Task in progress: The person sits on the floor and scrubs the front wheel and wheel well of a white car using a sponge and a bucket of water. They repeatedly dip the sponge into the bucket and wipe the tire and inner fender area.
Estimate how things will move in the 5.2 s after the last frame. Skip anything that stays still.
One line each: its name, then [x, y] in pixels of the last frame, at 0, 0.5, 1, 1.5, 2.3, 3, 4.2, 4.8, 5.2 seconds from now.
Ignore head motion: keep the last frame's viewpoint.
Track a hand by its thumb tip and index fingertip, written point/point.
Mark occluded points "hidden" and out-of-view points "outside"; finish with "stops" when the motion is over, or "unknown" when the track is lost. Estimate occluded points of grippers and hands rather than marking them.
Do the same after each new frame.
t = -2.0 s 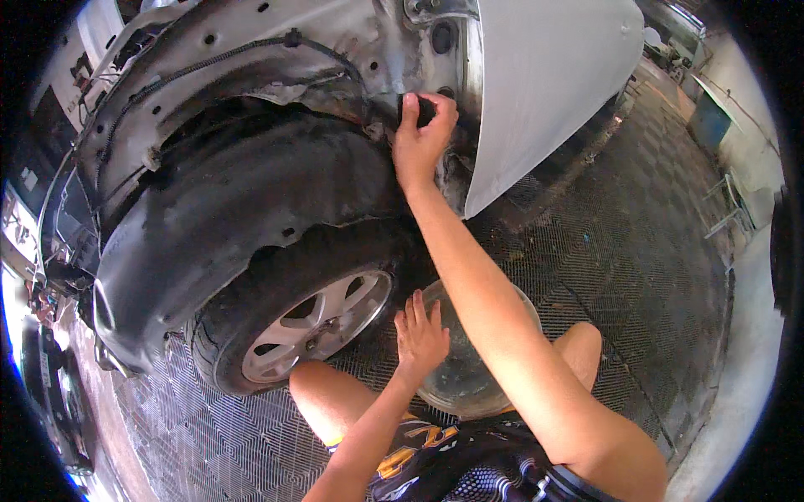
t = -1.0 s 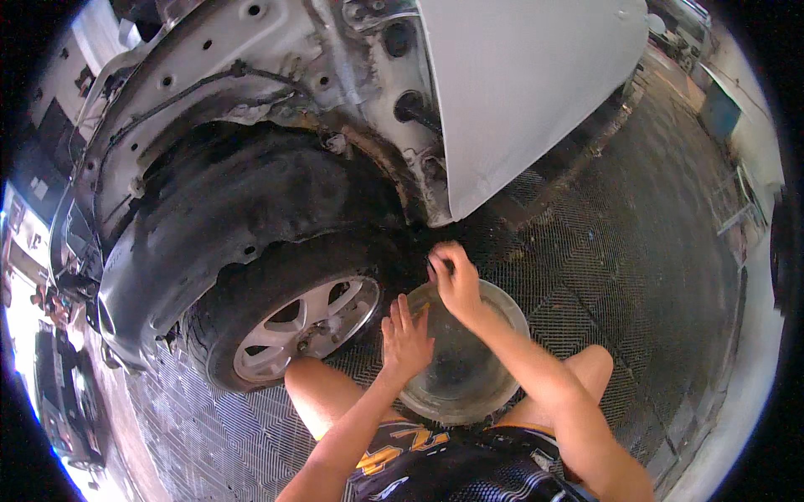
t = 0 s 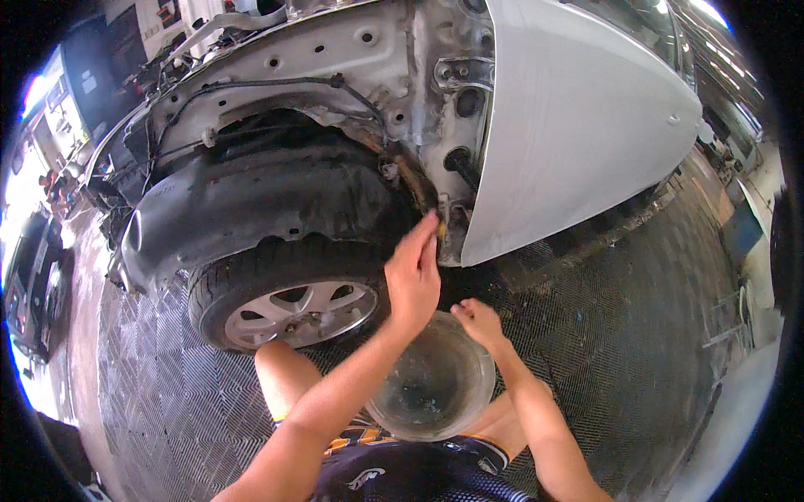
small dark scrubbing sponge: [437, 228] [424, 120] [428, 111] [442, 109] [421, 134] [425, 125] [420, 107] [410, 83] [411, 72]
left hand: [427, 238]/[425, 215] [428, 152]/[430, 112] [431, 157]/[431, 115] [439, 159]/[437, 114] [430, 162]/[425, 117] [434, 166]/[426, 125] [442, 128]/[425, 112] [428, 93]/[419, 83] [419, 94]/[422, 87]
right hand: [453, 308]/[464, 303] [445, 328]/[459, 319] [447, 329]/[462, 319] [450, 328]/[466, 317] [447, 332]/[464, 319] [447, 329]/[463, 317] [443, 329]/[457, 319] stops

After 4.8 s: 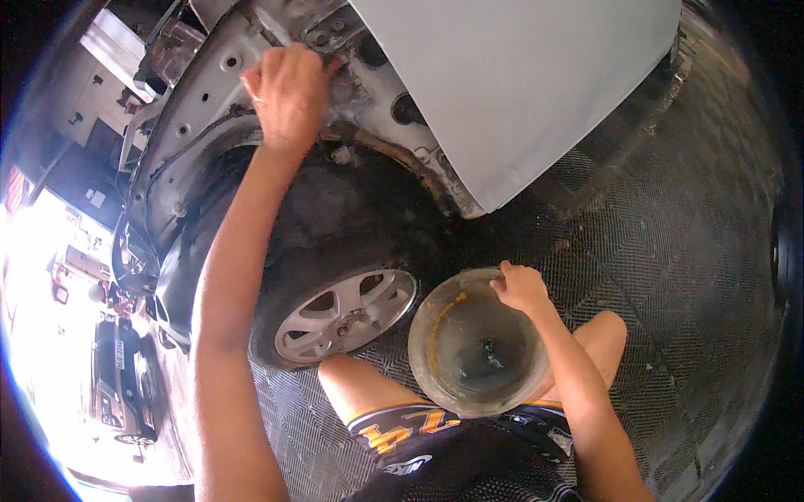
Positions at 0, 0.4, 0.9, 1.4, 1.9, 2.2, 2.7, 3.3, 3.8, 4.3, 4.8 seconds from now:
small dark scrubbing sponge: [308, 63] [302, 53] [466, 355] [399, 160] [362, 88] [342, 51] [425, 231] [487, 297] [334, 63] [341, 72] [457, 286]
left hand: [335, 60]/[314, 59] [326, 66]/[320, 60] [468, 355]/[466, 356] [411, 171]/[404, 163] [340, 72]/[342, 60] [339, 73]/[338, 60] [418, 245]/[421, 237] [478, 307]/[479, 294] [347, 88]/[354, 73] [354, 102]/[354, 88] [456, 289]/[451, 282]
right hand: [494, 283]/[507, 271] [494, 283]/[506, 270] [491, 281]/[504, 268] [498, 281]/[511, 266] [494, 284]/[506, 268] [495, 284]/[507, 272] [494, 281]/[508, 270] [500, 280]/[513, 271] [495, 282]/[506, 270] [494, 281]/[505, 271] [464, 288]/[462, 288]

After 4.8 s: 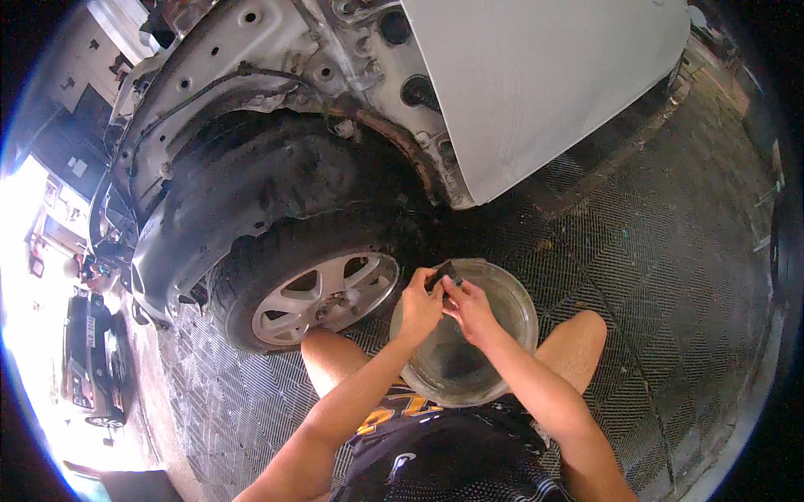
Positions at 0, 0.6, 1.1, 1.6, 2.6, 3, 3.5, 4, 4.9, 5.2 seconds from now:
small dark scrubbing sponge: [442, 276] [411, 75] [395, 77] [399, 69] [401, 69] [402, 60] [400, 75] [467, 275] [424, 127] [428, 48]
left hand: [442, 279]/[437, 272] [440, 315]/[426, 285] [443, 318]/[429, 287] [438, 321]/[426, 288] [436, 322]/[426, 289] [436, 324]/[427, 290] [435, 322]/[427, 289] [434, 314]/[424, 285] stops
right hand: [449, 278]/[447, 278] [391, 65]/[406, 69] [386, 58]/[401, 56] [388, 53]/[398, 57] [376, 66]/[394, 58] [374, 56]/[396, 49] [376, 61]/[403, 59] [455, 269]/[462, 267] [418, 131]/[408, 110] [419, 61]/[433, 34]

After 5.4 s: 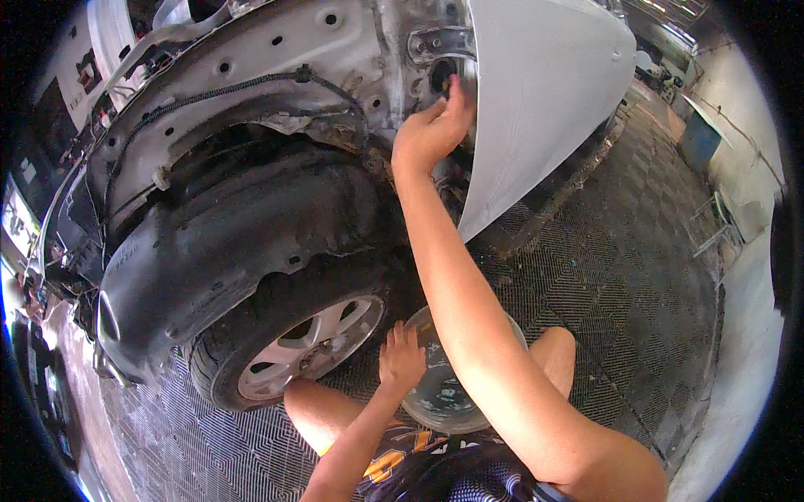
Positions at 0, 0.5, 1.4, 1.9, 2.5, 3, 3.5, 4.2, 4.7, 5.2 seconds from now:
small dark scrubbing sponge: [455, 98] [436, 325] [437, 313] [421, 323] [428, 322] [436, 318] [430, 313] [425, 317] [421, 200] [455, 95]
left hand: [419, 349]/[408, 326] [424, 335]/[407, 316] [431, 331]/[429, 314] [421, 322]/[413, 325] [421, 321]/[417, 312] [431, 320]/[427, 316] [427, 316]/[427, 315] [414, 310]/[416, 315] [412, 327]/[390, 308] [420, 337]/[400, 319]
right hand: [441, 102]/[456, 81] [437, 321]/[434, 303] [440, 313]/[439, 311] [433, 319]/[431, 313] [439, 318]/[438, 310] [440, 314]/[436, 306] [440, 304]/[438, 291] [430, 318]/[427, 318] [419, 207]/[422, 204] [451, 93]/[464, 93]

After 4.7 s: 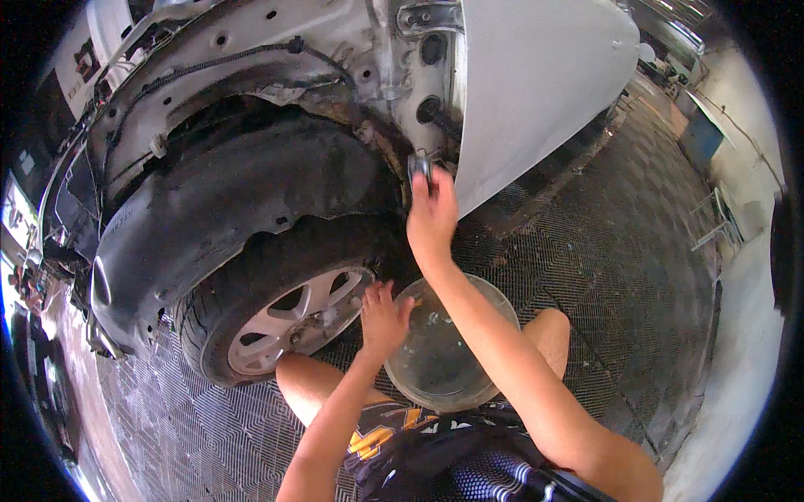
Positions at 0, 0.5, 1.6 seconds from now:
small dark scrubbing sponge: [420, 171] [457, 70] [450, 68]
left hand: [409, 302]/[387, 282] [417, 313]/[397, 294] [416, 319]/[395, 298]
right hand: [418, 178]/[421, 176] [453, 67]/[466, 68] [444, 67]/[448, 56]

